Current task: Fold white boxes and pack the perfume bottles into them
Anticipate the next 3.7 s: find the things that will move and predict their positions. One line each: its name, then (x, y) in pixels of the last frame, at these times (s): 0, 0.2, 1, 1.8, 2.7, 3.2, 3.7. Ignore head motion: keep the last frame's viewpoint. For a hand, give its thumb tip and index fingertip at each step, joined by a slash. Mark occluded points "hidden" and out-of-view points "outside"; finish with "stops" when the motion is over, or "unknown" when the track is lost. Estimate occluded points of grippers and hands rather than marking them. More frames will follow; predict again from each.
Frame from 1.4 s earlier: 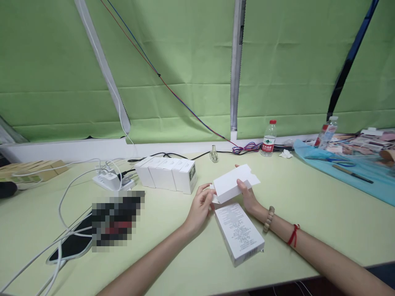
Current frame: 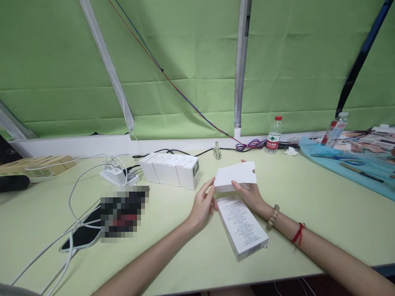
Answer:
plain white folding box insert: (235, 176) (235, 175) (238, 176) (254, 169) (259, 176) (248, 175) (246, 173)
white perfume box with printed text: (242, 228) (242, 228) (242, 228) (224, 190) (223, 179) (217, 190) (214, 190)
left hand: (217, 185)/(215, 178) (220, 188)/(216, 178) (222, 190)/(224, 185) (220, 192)/(217, 185) (224, 200)/(232, 197) (227, 204)/(233, 205) (224, 201)/(233, 201)
right hand: (232, 180)/(243, 160) (233, 180)/(245, 161) (231, 183)/(241, 160) (253, 165)/(249, 162) (262, 177)/(252, 164) (244, 176)/(246, 162) (237, 177)/(247, 165)

